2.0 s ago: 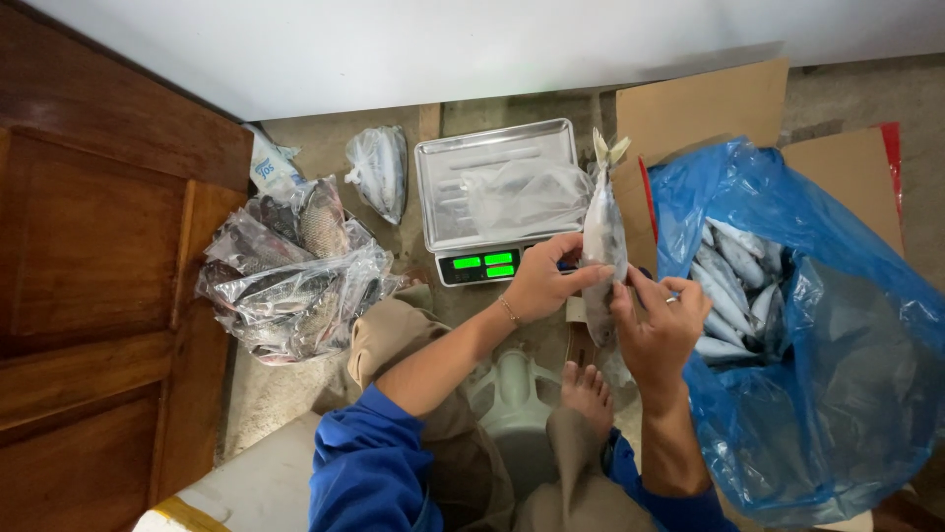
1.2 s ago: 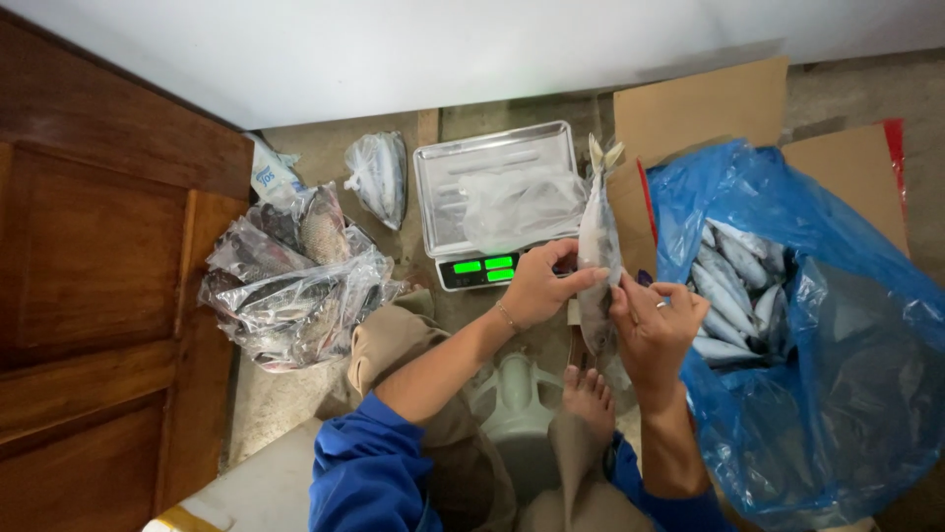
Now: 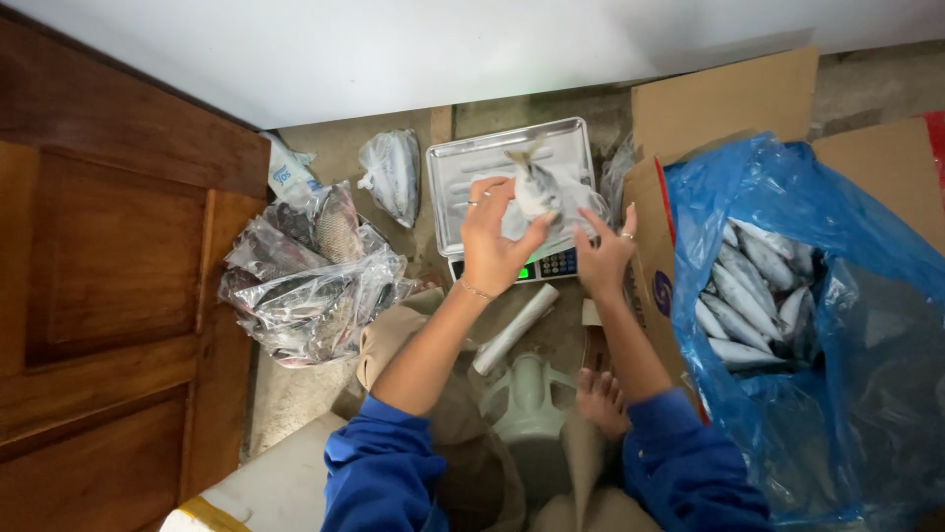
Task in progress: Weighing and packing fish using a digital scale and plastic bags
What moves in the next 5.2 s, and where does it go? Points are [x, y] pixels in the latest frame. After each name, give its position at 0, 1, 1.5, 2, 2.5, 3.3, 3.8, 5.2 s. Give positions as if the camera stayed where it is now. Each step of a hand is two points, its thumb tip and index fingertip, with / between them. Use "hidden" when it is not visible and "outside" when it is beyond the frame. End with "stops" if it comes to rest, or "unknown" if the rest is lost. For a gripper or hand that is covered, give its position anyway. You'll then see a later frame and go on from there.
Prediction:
silver fish: [537, 194] [545, 177] [543, 188] [542, 183] [540, 176] [522, 199] [512, 183] [525, 166]
clear plastic bag: [555, 204] [561, 178] [544, 179] [555, 162] [552, 152] [519, 166] [513, 158] [539, 149]
left hand: [553, 213]/[530, 189] [536, 185]/[543, 158] [515, 197]/[523, 163] [514, 147]/[514, 147] [490, 146]/[509, 136] [455, 159]/[469, 151] [446, 154]/[461, 140] [464, 176]/[501, 142]
right hand: [575, 227]/[581, 208] [587, 209]/[581, 151] [573, 214]/[558, 152] [601, 161]/[585, 123] [620, 149]/[600, 125] [578, 166]/[562, 140] [570, 162]/[551, 128] [784, 298]/[780, 285]

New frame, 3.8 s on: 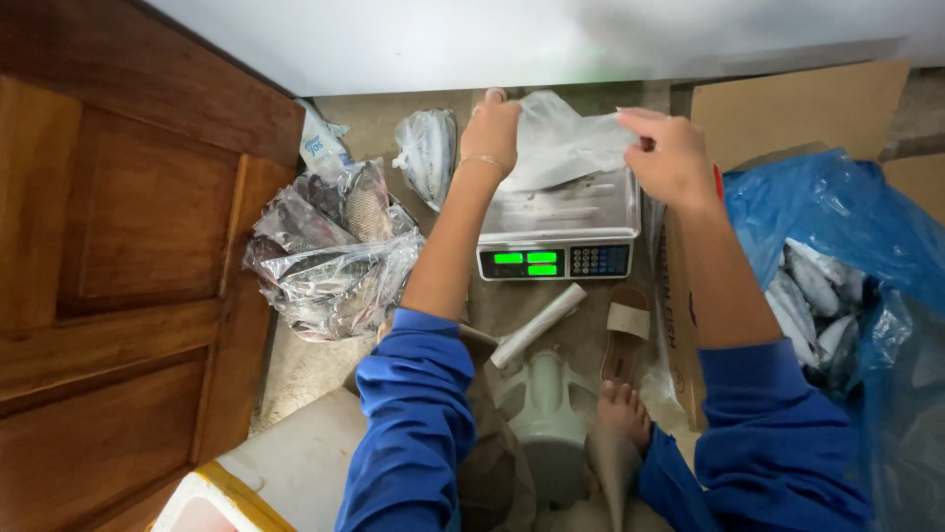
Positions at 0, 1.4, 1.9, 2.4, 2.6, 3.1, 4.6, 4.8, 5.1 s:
silver fish: [558, 171] [573, 154] stops
silver fish: hidden hidden hidden hidden hidden hidden [545, 174] [491, 177] [471, 167]
clear plastic bag: [564, 145] [591, 138] [599, 107] [599, 107] [599, 107] [599, 107] [599, 107] [592, 90] [581, 100]
left hand: [497, 136]/[514, 123] [514, 160]/[556, 127] [540, 179]/[580, 129] [547, 197]/[585, 158] [557, 202]/[595, 166] [574, 203]/[608, 173] [562, 179]/[550, 172] [502, 182]/[498, 176] [483, 169]/[476, 168]
right hand: [631, 155]/[614, 117] [848, 319]/[845, 304] [770, 370]/[778, 362] [743, 358]/[749, 346] [725, 344]/[733, 337] [718, 351]/[725, 349] [623, 119]/[634, 112] [690, 14]/[673, 25] [654, 80]/[658, 73]

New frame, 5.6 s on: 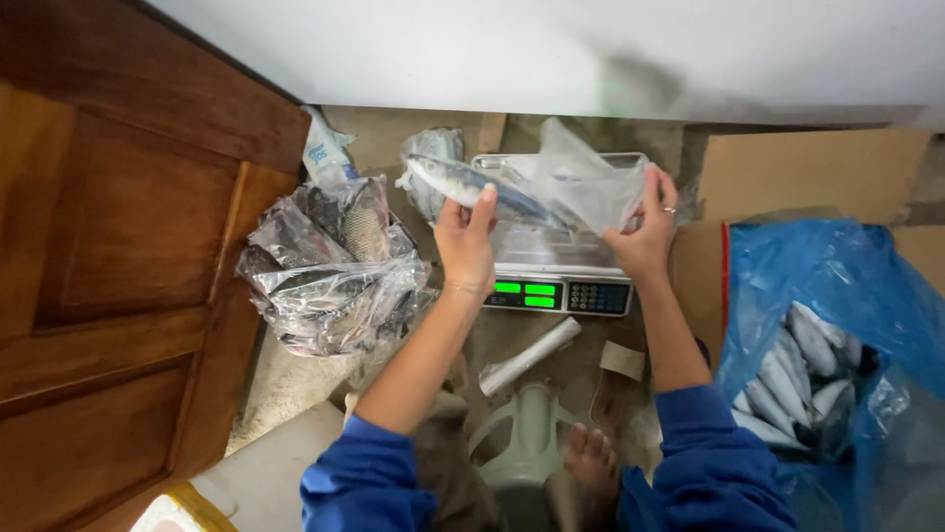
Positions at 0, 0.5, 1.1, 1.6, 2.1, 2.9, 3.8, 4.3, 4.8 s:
silver fish: [475, 189] [615, 234] [574, 218] [589, 237] [586, 224] [596, 233] [584, 242] hidden hidden
clear plastic bag: [585, 185] [578, 222] [581, 229] [574, 227] [589, 236] [601, 228] [588, 214] hidden hidden
left hand: [495, 195]/[486, 191] [610, 245]/[621, 210] [563, 222]/[568, 193] [586, 251]/[599, 222] [577, 226]/[576, 219] [585, 258]/[579, 249] [523, 249]/[531, 233] [545, 291]/[552, 274] unknown
right hand: [610, 231]/[652, 166] [621, 260]/[654, 187] [640, 278]/[615, 237] [632, 280]/[625, 231] [628, 282]/[628, 231] [640, 257]/[660, 210] [635, 256]/[642, 227] unknown

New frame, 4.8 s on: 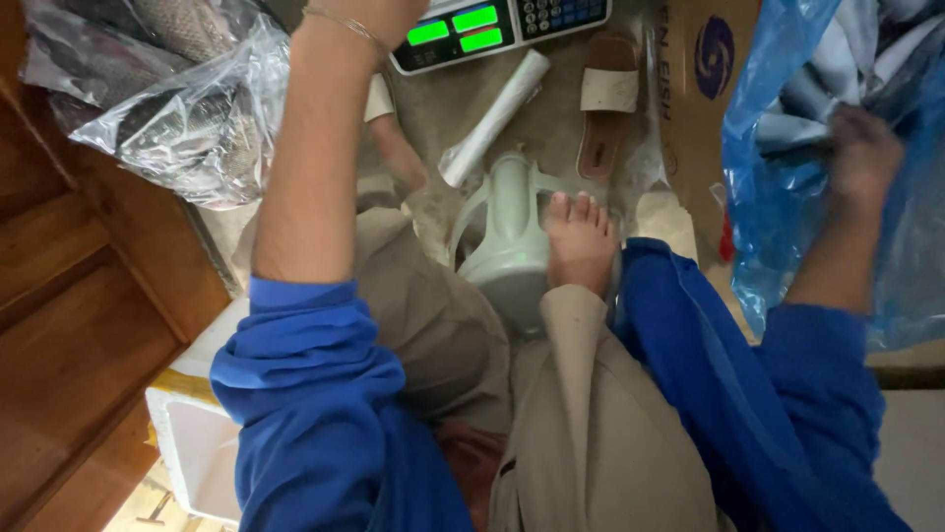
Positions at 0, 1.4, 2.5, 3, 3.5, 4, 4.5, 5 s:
silver fish: hidden [816, 96] outside outside outside outside outside outside
right hand: [837, 125]/[846, 107] [787, 85]/[773, 105] outside outside outside outside outside outside

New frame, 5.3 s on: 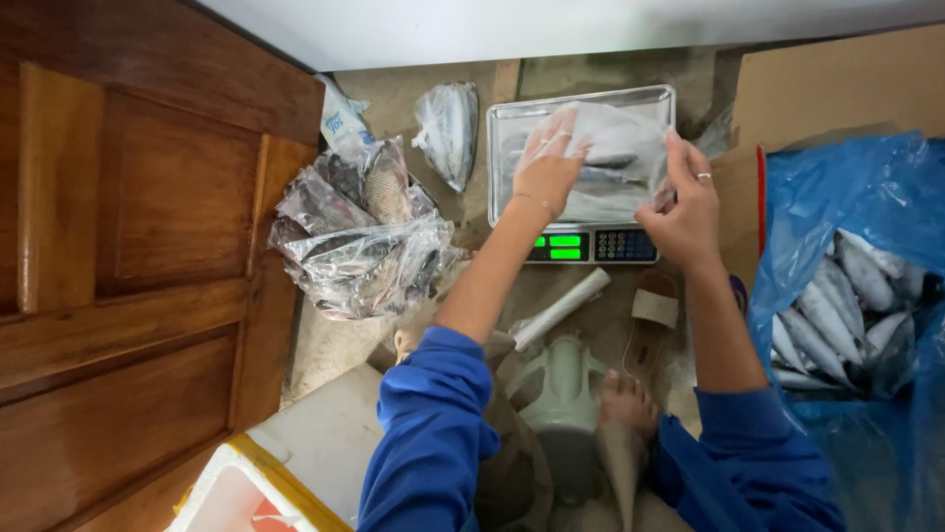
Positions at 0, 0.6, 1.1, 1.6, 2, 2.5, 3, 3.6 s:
silver fish: [591, 157] [591, 157] [601, 161] [612, 166] [620, 169] [609, 170] [604, 172] [619, 176]
left hand: [576, 164]/[590, 139] [582, 162]/[588, 144] [606, 172]/[625, 164] [645, 181]/[655, 177] [626, 145]/[627, 138] [571, 151]/[577, 139] [573, 155]/[574, 152] [604, 178]/[606, 181]
right hand: [648, 209]/[668, 135] [644, 213]/[663, 145] [649, 176]/[676, 113] [646, 208]/[680, 129] [649, 205]/[685, 123] [654, 201]/[673, 126] [650, 194]/[675, 122] [628, 224]/[654, 149]

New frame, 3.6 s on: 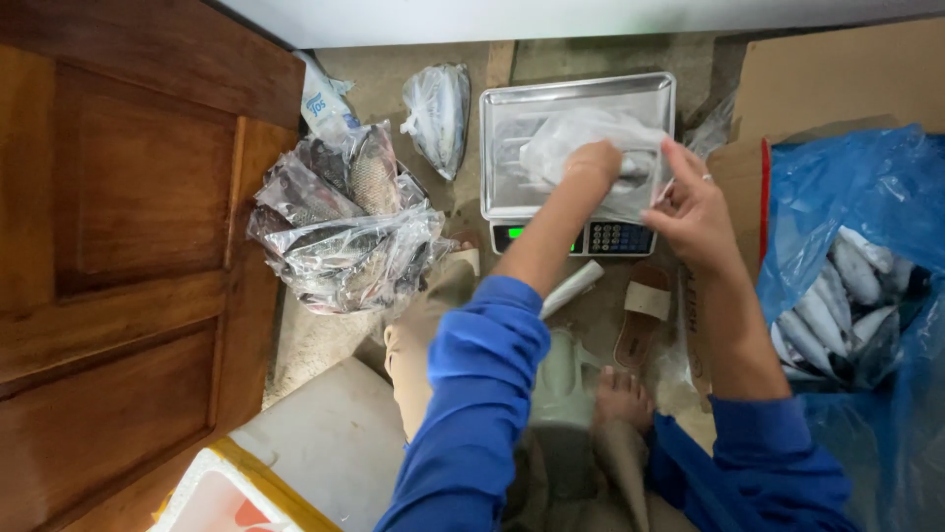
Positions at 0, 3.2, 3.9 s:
clear plastic bag: [594, 151] hidden [586, 197]
left hand: [607, 166]/[609, 169] [547, 197]/[527, 203] [530, 221]/[537, 185]
right hand: [635, 218]/[666, 139] [892, 366]/[883, 350] [813, 355]/[837, 330]

